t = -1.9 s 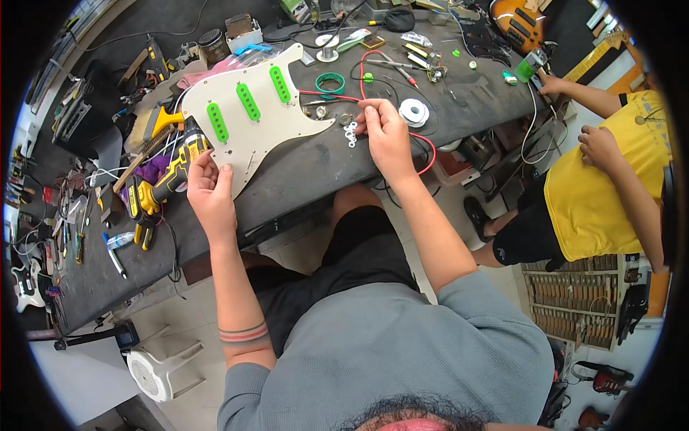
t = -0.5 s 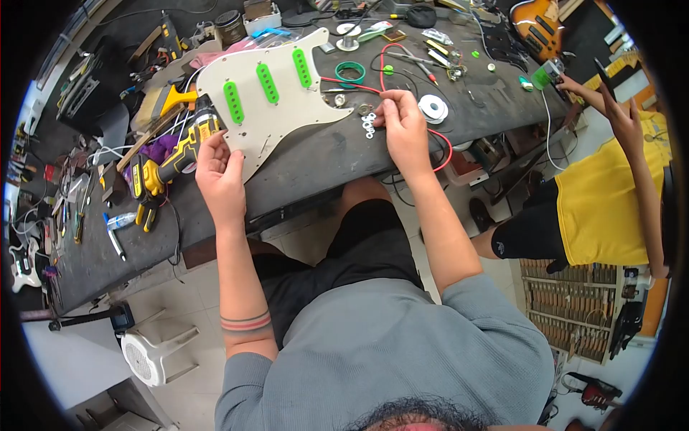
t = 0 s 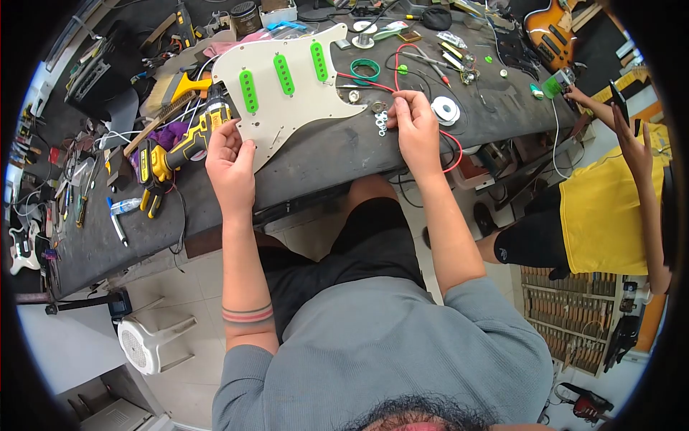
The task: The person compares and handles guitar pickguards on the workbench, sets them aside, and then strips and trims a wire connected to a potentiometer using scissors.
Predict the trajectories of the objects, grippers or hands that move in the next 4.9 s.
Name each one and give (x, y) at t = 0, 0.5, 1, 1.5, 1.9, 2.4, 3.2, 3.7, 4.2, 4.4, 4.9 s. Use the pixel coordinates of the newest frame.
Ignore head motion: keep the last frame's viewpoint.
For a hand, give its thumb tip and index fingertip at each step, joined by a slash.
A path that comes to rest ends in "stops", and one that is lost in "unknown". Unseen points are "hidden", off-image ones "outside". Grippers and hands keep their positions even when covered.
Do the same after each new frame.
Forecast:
right hand: (396, 100)/(393, 100) (392, 104)/(392, 101) (384, 108)/(387, 104) (384, 112)/(387, 106) (388, 109)/(391, 104) (391, 108)/(392, 104) (392, 102)/(394, 103) (399, 103)/(392, 96) (402, 104)/(397, 100) stops

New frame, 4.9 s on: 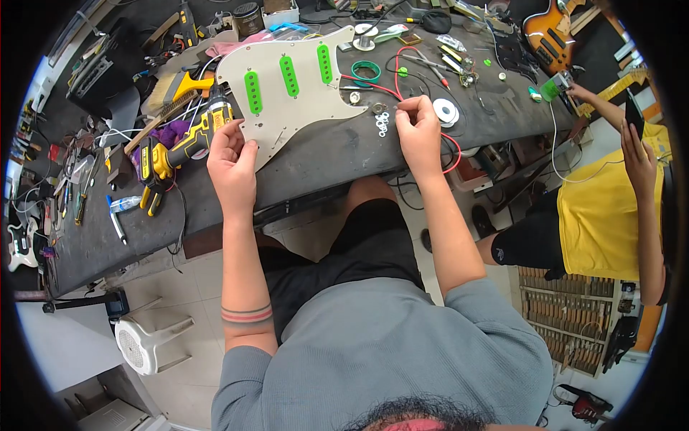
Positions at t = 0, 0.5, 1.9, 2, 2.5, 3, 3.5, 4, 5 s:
white pickguard with green pickups: (287, 86) (315, 120) (291, 89) (291, 88) (293, 91) (295, 91) (295, 91) (294, 91) (270, 109)
left hand: (251, 140)/(243, 120) (267, 157)/(261, 154) (255, 129)/(250, 123) (255, 132)/(250, 126) (260, 134)/(251, 126) (261, 138)/(250, 128) (262, 138)/(251, 130) (262, 138)/(250, 129) (253, 146)/(240, 131)
right hand: (400, 111)/(400, 107) (405, 107)/(400, 98) (399, 104)/(395, 97) (399, 105)/(396, 97) (397, 107)/(394, 101) (396, 108)/(394, 100) (392, 108)/(392, 104) (393, 111)/(395, 107) (487, 45)/(498, 46)

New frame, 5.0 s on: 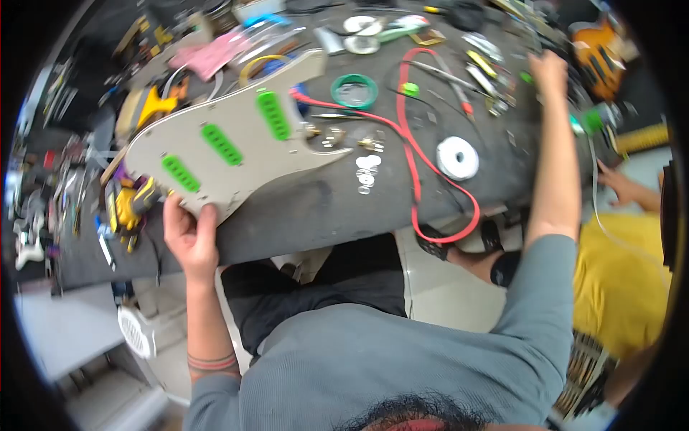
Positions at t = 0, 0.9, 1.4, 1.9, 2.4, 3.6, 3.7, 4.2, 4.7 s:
white pickguard with green pickups: (226, 153) (237, 142) (178, 140) (117, 165) (124, 153) (105, 178) stops
black pickguard: (551, 67) (568, 26) (291, 338) (217, 269) (213, 210) (225, 103) (226, 105) (197, 138) (186, 170)
left hand: (207, 206)/(192, 187) (210, 201)/(197, 182) (181, 206)/(170, 187) (148, 217)/(137, 203) (158, 212)/(140, 199) (141, 218)/(129, 209) (141, 217)/(129, 208) (143, 216)/(130, 207) (149, 216)/(129, 209)
right hand: (529, 54)/(542, 57) (536, 44)/(558, 34) (382, 282)/(312, 271) (258, 236)/(235, 203) (246, 162)/(249, 125) (312, 98)/(308, 90) (314, 100)/(310, 90) (314, 106)/(304, 93) (298, 130)/(287, 112)

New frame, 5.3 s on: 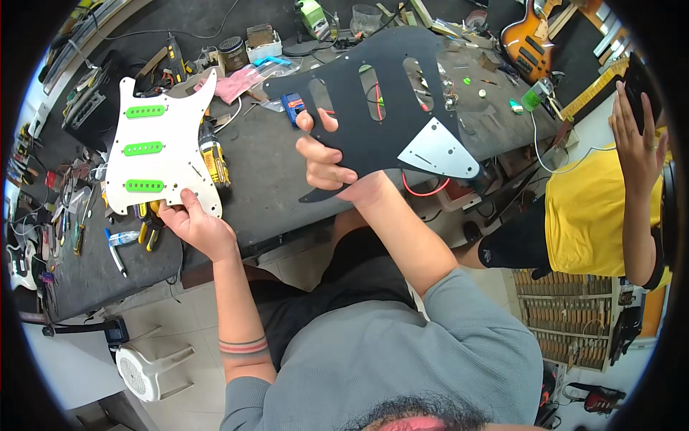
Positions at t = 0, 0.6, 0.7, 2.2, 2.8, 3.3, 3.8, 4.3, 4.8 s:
white pickguard with green pickups: (154, 153) (153, 153) (154, 151) (172, 139) (172, 139) (164, 143) (164, 142) (141, 149) (159, 143)
black pickguard: (379, 113) (356, 214) (268, 203) (271, 240) (275, 234) (277, 210) (276, 213) (277, 212) (277, 202)
left hand: (182, 191)/(168, 186) (182, 191)/(170, 186) (182, 190)/(170, 186) (192, 185)/(181, 181) (192, 184)/(182, 184) (185, 189)/(180, 182) (185, 189)/(180, 181) (166, 195)/(157, 185) (174, 193)/(167, 184)
right hand: (328, 110)/(311, 126) (302, 131)/(291, 141) (297, 130)/(294, 136) (280, 183)/(278, 179) (284, 175)/(282, 170) (291, 160)/(298, 161) (288, 163)/(301, 166) (290, 162)/(304, 168) (299, 148)/(303, 160)

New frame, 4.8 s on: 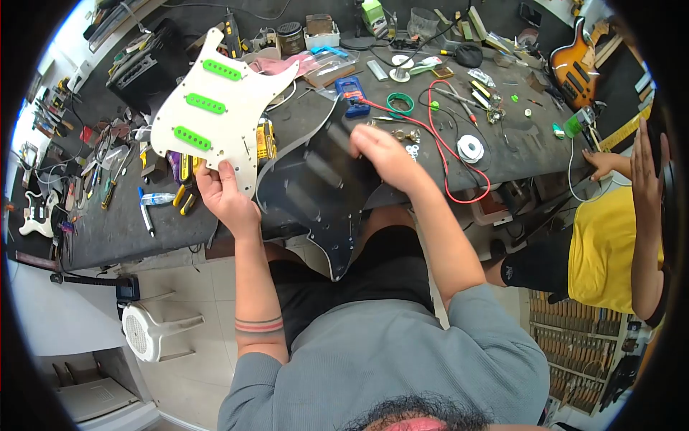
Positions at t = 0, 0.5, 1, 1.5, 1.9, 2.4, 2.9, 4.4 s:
white pickguard with green pickups: (213, 111) (217, 115) (216, 87) (247, 103) (280, 128) (256, 95) (244, 88) (266, 94)
black pickguard: (323, 185) (308, 142) (324, 183) (324, 188) (332, 198) (328, 188) (329, 184) (342, 221)
left hand: (221, 161)/(215, 152) (223, 165)/(219, 156) (171, 150)/(169, 139) (181, 154)/(188, 139) (211, 151)/(211, 148) (195, 150)/(198, 137) (220, 144)/(216, 149) (260, 148)/(260, 150)
right hand: (353, 137)/(354, 150) (342, 85)/(341, 102) (338, 137)/(349, 142) (338, 140)/(349, 145) (337, 140)/(349, 146) (341, 138)/(351, 144) (343, 136)/(355, 139) (325, 165)/(311, 140)

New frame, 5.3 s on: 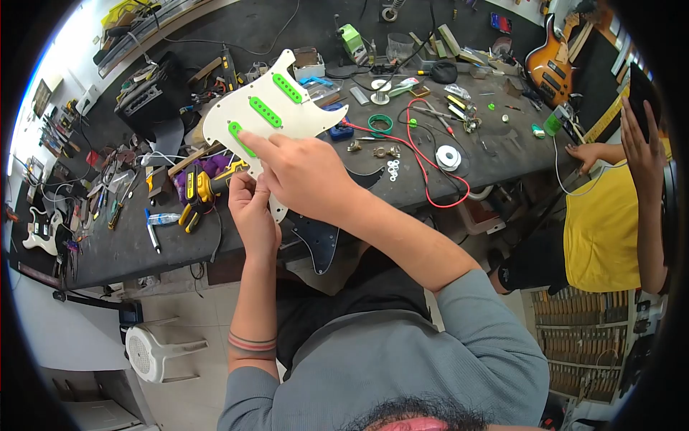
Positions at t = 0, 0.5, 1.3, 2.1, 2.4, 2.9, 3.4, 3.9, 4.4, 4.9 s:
white pickguard with green pickups: (267, 120) (269, 123) (263, 128) (208, 148) (219, 145) (254, 132) (245, 136) (184, 153) (182, 151) (189, 146)
black pickguard: (312, 215) (312, 215) (312, 215) (306, 193) (287, 171) (259, 141) (265, 146) (302, 190) (307, 182) (307, 162)
left hand: (262, 174)/(260, 178) (263, 180)/(262, 185) (255, 177)/(257, 180) (208, 192)/(208, 188) (218, 190)/(217, 187) (245, 197)/(242, 187) (241, 193)/(239, 189) (205, 188)/(206, 194) stops
right hand: (266, 167)/(248, 138) (288, 114)/(277, 86) (307, 177)/(291, 153) (331, 159)/(335, 158) (331, 132)/(328, 141) (294, 103)/(289, 110) (302, 106)/(296, 112) (333, 151)/(330, 159) (342, 151)/(343, 156) (340, 131)/(344, 127)

